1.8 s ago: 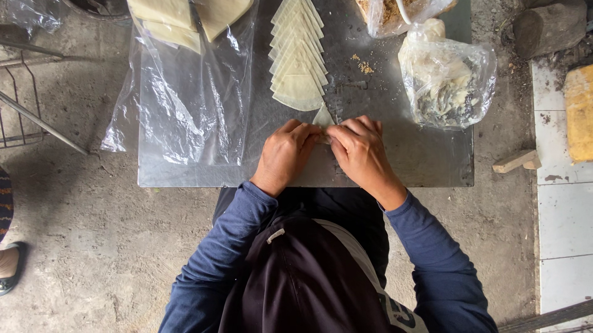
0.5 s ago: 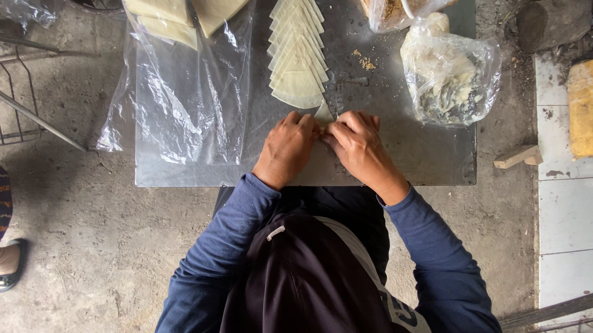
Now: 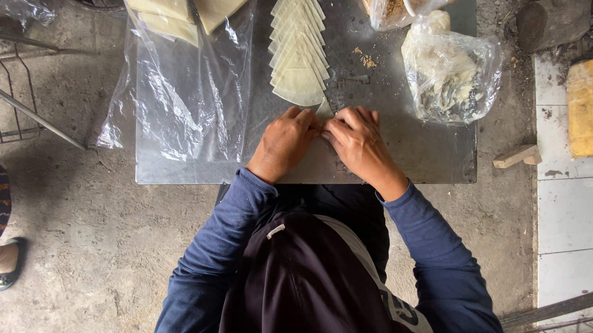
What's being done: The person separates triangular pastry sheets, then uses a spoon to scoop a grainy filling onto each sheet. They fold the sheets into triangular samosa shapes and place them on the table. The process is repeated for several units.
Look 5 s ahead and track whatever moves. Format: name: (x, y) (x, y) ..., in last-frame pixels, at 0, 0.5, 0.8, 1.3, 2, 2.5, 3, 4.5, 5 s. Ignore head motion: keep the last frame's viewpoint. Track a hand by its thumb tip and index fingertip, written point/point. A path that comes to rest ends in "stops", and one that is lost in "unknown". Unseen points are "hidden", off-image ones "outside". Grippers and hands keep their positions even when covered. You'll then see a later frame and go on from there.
triangular pastry sheet: (323, 117) (321, 117) (324, 117) (324, 116) (323, 119) (323, 134) (323, 126) (322, 190) hidden
left hand: (317, 130)/(314, 123) (316, 130)/(314, 124) (316, 127)/(313, 120) (316, 121)/(311, 114) (313, 119)/(309, 111) (317, 137)/(314, 129) (306, 141)/(314, 113) (280, 112)/(270, 100) (273, 112)/(262, 94)
right hand: (326, 134)/(328, 130) (326, 135)/(328, 127) (329, 131)/(328, 121) (329, 127)/(329, 118) (330, 127)/(330, 114) (333, 139)/(332, 132) (316, 142)/(333, 107) (329, 192)/(329, 189) (334, 191)/(331, 185)

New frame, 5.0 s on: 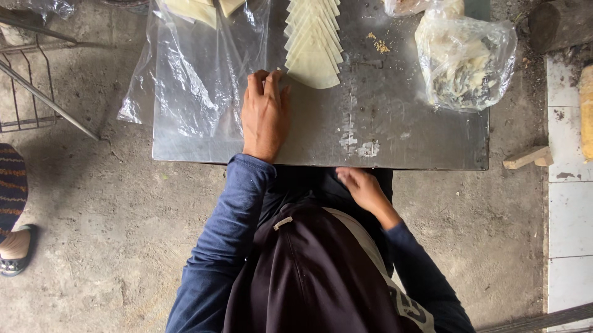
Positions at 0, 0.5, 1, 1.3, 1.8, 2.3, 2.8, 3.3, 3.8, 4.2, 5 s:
triangular pastry sheet: (313, 69) (313, 69) (308, 56) (329, 54) (357, 82) (341, 109) stops
white plastic spoon: outside outside outside outside outside outside outside outside outside outside (356, 113)
left hand: (287, 89)/(277, 71) (291, 86)/(281, 79) (293, 80)/(287, 77) (296, 85)/(289, 74) (317, 99)/(315, 88) (325, 118)/(317, 103) (324, 116)/(318, 110) (324, 116)/(318, 111) (322, 119)/(317, 112) (319, 120)/(313, 113) (316, 117)/(311, 111)
right hand: (343, 179)/(340, 173) (329, 149)/(325, 137) (309, 81)/(311, 76) (340, 44)/(341, 45) (362, 96)/(359, 85) (337, 132)/(338, 119) (415, 12)/outside outside outside (462, 10)/(456, 8) (381, 132)/(376, 122)

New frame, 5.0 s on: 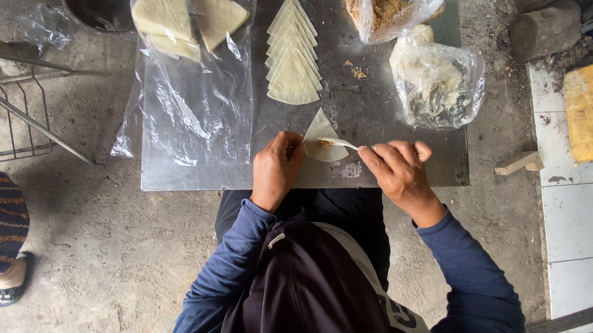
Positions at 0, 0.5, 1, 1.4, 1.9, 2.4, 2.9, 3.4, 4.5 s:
white plastic spoon: (338, 142) (337, 145) (407, 49) outside (409, 6) (373, 107) (335, 144) (351, 132) (393, 20)
right hand: (366, 157)/(360, 148) (366, 159)/(360, 154) (440, 74)/(435, 72) (428, 5)/(419, 2) (436, 12)/(431, 13) (408, 117)/(404, 116) (363, 156)/(359, 152) (379, 143)/(380, 138) (348, 157)/(348, 148)

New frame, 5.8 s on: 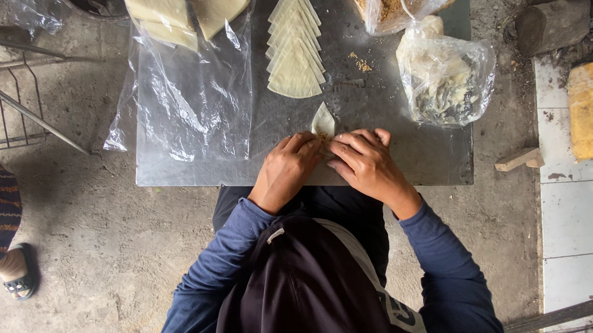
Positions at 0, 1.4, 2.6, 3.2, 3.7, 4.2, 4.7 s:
left hand: (317, 154)/(318, 140) (318, 139)/(317, 129) (315, 137)/(314, 130) (314, 133)/(311, 125) (314, 131)/(311, 123) (314, 128)/(311, 123) (315, 126)/(310, 121)
right hand: (332, 161)/(330, 146) (336, 139)/(329, 130) (329, 140)/(328, 130) (326, 138)/(326, 128) (326, 136)/(325, 123) (324, 133)/(323, 120) (325, 129)/(324, 116)

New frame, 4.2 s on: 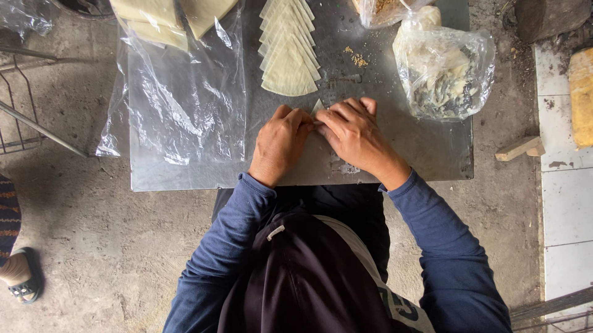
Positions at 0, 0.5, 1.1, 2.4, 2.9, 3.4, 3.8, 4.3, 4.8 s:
triangular pastry sheet: (318, 114) (317, 112) (316, 112) (323, 192) (322, 238) (320, 240) (318, 224) hidden hidden
left hand: (310, 125)/(306, 120) (311, 123)/(305, 119) (305, 120)/(308, 106) (321, 203)/(316, 180) (316, 250)/(316, 239) (314, 251)/(313, 238) (312, 246)/(309, 224) (300, 230)/(297, 220) (297, 231)/(293, 227)
right hand: (320, 130)/(319, 117) (321, 126)/(319, 113) (329, 119)/(320, 105) (334, 196)/(331, 188) (326, 240)/(322, 228) (324, 242)/(320, 232) (324, 223)/(320, 217) (320, 178)/(316, 170) (313, 188)/(309, 186)

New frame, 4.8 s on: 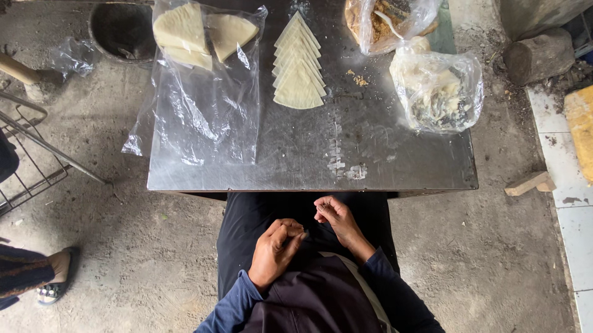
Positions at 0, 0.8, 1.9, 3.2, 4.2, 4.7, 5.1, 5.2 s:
triangular pastry sheet: (298, 91) (298, 91) (295, 76) (319, 71) (304, 111) (303, 124) (307, 129) (307, 129)
left hand: (302, 236)/(298, 232) (305, 247)/(299, 239) (283, 97)/(280, 91) (293, 105)/(287, 98) (284, 98)/(284, 97) (285, 111)/(279, 111) (291, 143)/(282, 139) (292, 143)/(283, 140)
right hand: (318, 206)/(315, 206) (317, 242)/(314, 240) (291, 113)/(297, 97) (332, 62)/(330, 66) (309, 133)/(306, 126) (303, 148)/(298, 139) (317, 129)/(318, 118) (361, 77)/(365, 64)

